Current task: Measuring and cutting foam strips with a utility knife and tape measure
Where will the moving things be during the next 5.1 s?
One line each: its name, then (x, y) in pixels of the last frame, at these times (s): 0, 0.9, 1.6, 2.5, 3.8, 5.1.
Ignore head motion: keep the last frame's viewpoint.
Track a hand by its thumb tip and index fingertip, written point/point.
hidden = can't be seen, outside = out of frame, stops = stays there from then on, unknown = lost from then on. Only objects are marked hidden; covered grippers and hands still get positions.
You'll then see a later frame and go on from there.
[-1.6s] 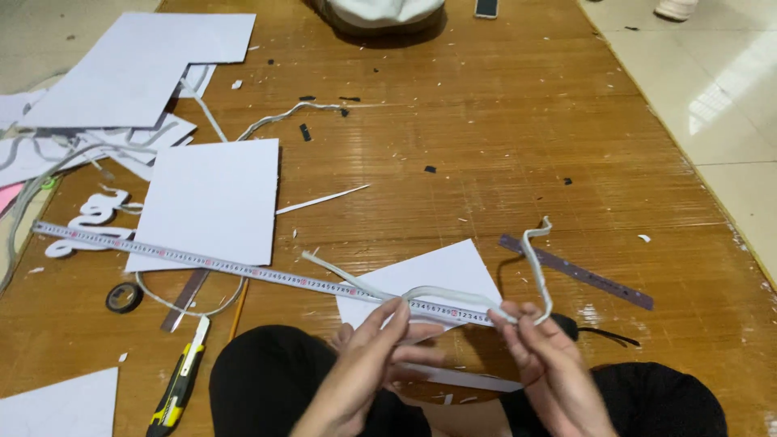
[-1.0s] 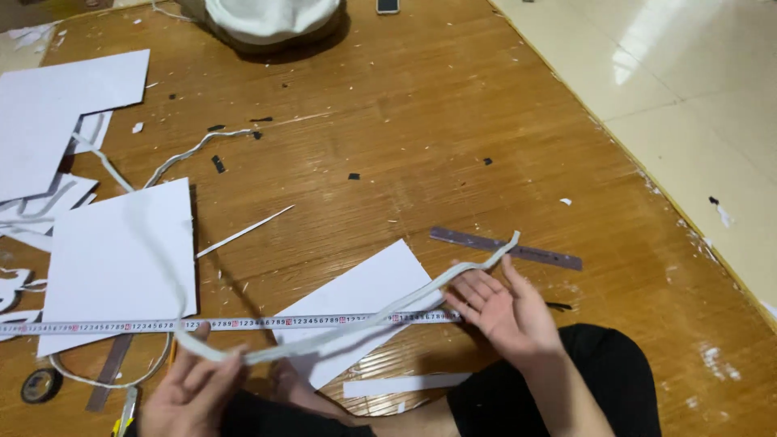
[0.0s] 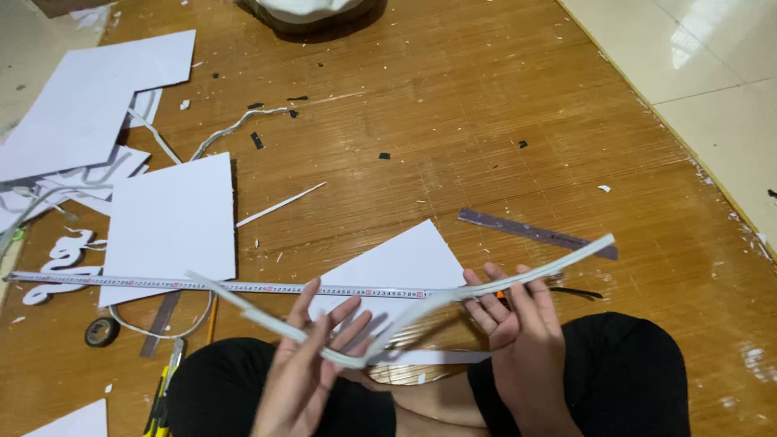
long white flexible strip: (395, 330) (370, 339) (320, 362) (298, 354) (301, 353) (254, 390)
left hand: (325, 319)/(319, 282) (386, 341)/(376, 315) (374, 339)/(368, 335) (331, 332)/(337, 350) (341, 330)/(347, 334) (337, 342)/(339, 353)
right hand: (515, 284)/(520, 271) (417, 333)/(425, 312) (411, 333)/(408, 324) (400, 333)/(407, 317) (405, 330)/(408, 335) (465, 280)/(458, 285)

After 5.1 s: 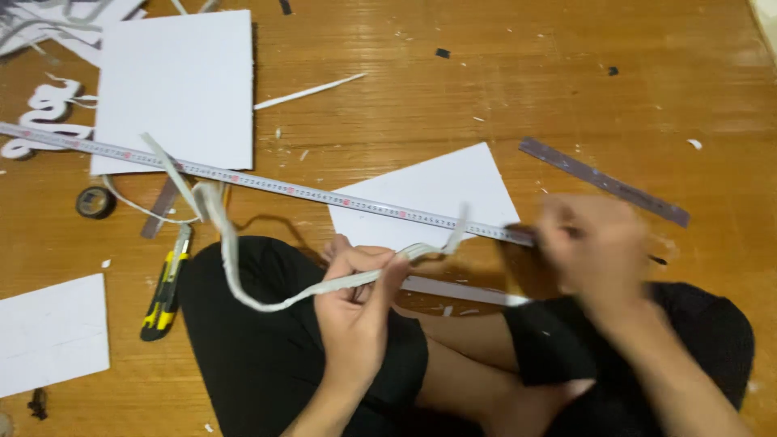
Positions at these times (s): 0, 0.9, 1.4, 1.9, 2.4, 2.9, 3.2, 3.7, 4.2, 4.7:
long white flexible strip: (291, 300) (331, 265) (309, 234) (257, 226) (260, 243) (300, 249) (317, 255) (383, 220) (447, 226) (391, 220)
orange and black tape measure: (534, 238) (534, 238) (534, 238) (534, 238) (534, 238) (563, 243) (623, 224) (648, 220) stops
left hand: (400, 261)/(397, 275) (219, 235)/(264, 198) (95, 176)/(111, 170) (53, 162)/(51, 151) (96, 165)/(85, 164) (419, 265)/(413, 254) (418, 259)/(423, 253) (486, 248)/(512, 221) (447, 249)/(461, 236) (283, 222)/(279, 225)
right hand: (550, 216)/(540, 220) (590, 262)/(573, 236) unknown

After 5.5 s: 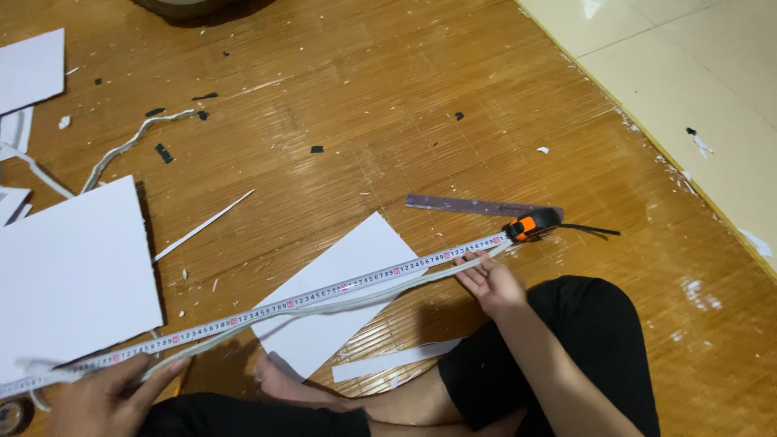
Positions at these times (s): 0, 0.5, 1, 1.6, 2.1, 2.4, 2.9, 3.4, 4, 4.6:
long white flexible strip: (267, 317) (260, 295) (263, 304) (261, 310) (272, 339) (262, 336) (237, 311) (237, 312) (285, 303) (281, 310)
left hand: (177, 370)/(166, 371) (176, 358)/(143, 389) (194, 352)/(173, 368) (198, 363)/(173, 375) (165, 386)/(151, 405) (145, 379)/(109, 405) (162, 323)/(125, 354) (179, 320)/(162, 340) (295, 333)/(283, 308) (363, 334)/(355, 323)
right hand: (485, 255)/(477, 253) (484, 249)/(484, 249) (493, 241)/(498, 248) (492, 241)/(502, 242) (494, 237)/(517, 240) (494, 232)/(512, 233) (508, 233)/(519, 229) (499, 238)/(513, 234) (391, 300)/(387, 279) (407, 315)/(404, 314)

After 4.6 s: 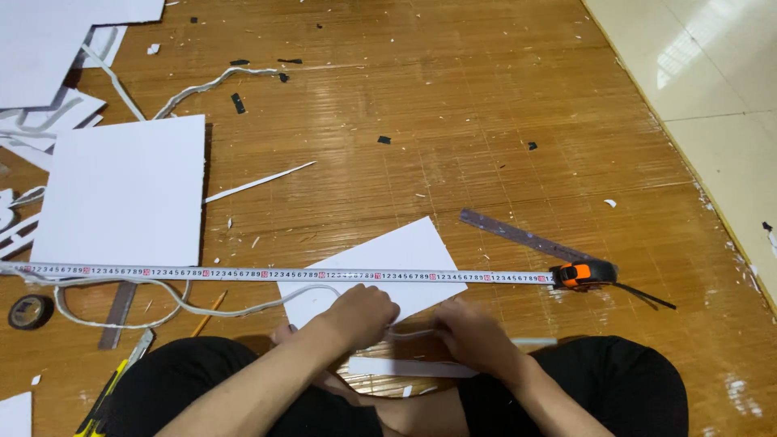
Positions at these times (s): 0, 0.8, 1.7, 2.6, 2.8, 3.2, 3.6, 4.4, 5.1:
long white flexible strip: (316, 286) (312, 248) (327, 289) (409, 284) (419, 294) (414, 308) (417, 312) (449, 354) (437, 327)
left hand: (389, 335)/(383, 321) (416, 295)/(395, 297) (400, 319)/(404, 321) (417, 294)/(398, 293) (415, 308)/(402, 315) (421, 323)/(414, 327) (416, 320)/(400, 326) (436, 360)/(428, 371) (408, 344)/(382, 360)
right hand: (441, 329)/(437, 327) (451, 318)/(439, 304) (442, 326)/(436, 322) (464, 309)/(451, 300) (476, 301)/(465, 290) (496, 293)/(480, 282) (443, 328)/(431, 310) (471, 373)/(454, 364) (475, 335)/(463, 335)

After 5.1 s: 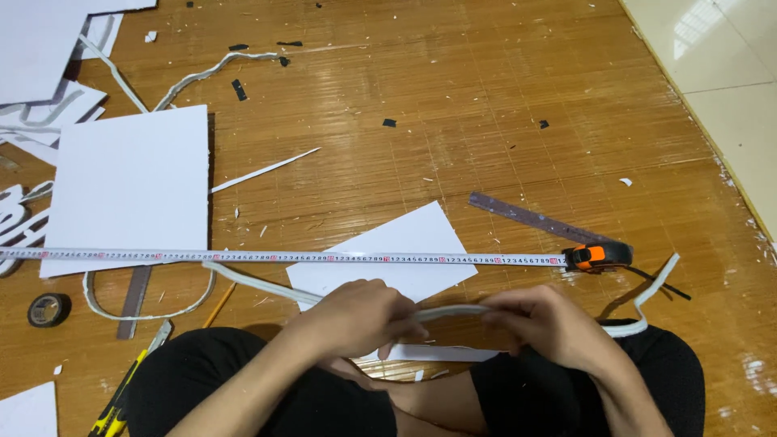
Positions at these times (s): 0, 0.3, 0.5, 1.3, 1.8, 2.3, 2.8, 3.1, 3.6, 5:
long white flexible strip: (449, 311) (414, 288) (407, 298) (416, 300) (412, 293) (424, 261) (404, 267) (393, 297) (453, 303) (512, 284)
yellow and black utility knife: (131, 379) (131, 379) (131, 379) (131, 379) (131, 379) (131, 379) (94, 397) (26, 373) (176, 340) (467, 360)
left hand: (421, 328)/(395, 344) (408, 295)/(391, 305) (398, 309)/(394, 315) (394, 307)/(408, 300) (386, 277)/(399, 267) (84, 275)/(88, 261) (158, 389)/(122, 373) (101, 361)/(105, 350) (264, 288)/(253, 265) (483, 380)/(486, 290)
right hand: (488, 319)/(475, 318) (479, 321)/(467, 316) (499, 310)/(484, 305) (494, 312)/(475, 295) (450, 328)/(451, 327) (447, 310)/(446, 299) (407, 294)/(414, 292) (405, 332)/(380, 296) (461, 315)/(437, 263) (534, 327)/(503, 264)

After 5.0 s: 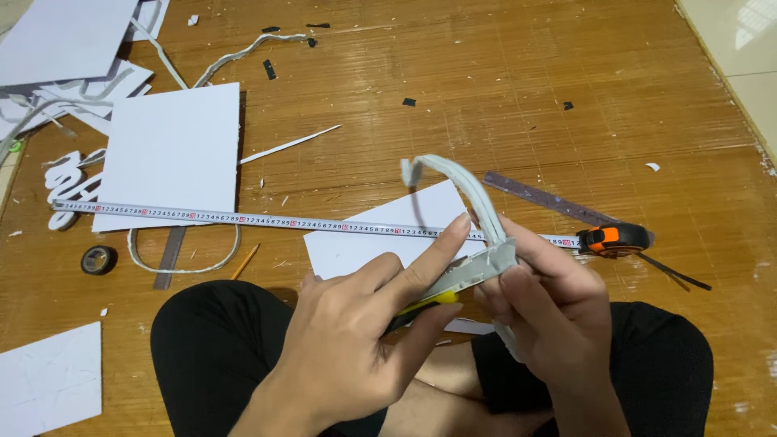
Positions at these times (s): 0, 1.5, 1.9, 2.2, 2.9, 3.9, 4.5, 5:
yellow and black utility knife: (439, 291) (455, 283) (460, 280) (460, 280) (455, 289) (460, 288) (464, 289) (458, 286)
left hand: (452, 308)/(459, 225) (465, 301)/(465, 223) (470, 297)/(471, 223) (470, 300)/(467, 222) (467, 310)/(452, 221) (470, 305)/(461, 226) (468, 308)/(469, 229) (460, 307)/(466, 229)
right hand: (509, 269)/(487, 215) (511, 259)/(481, 215) (514, 254)/(488, 254) (517, 259)/(491, 248) (511, 286)/(469, 241) (512, 275)/(477, 265) (514, 272)/(494, 285) (511, 276)/(491, 291)

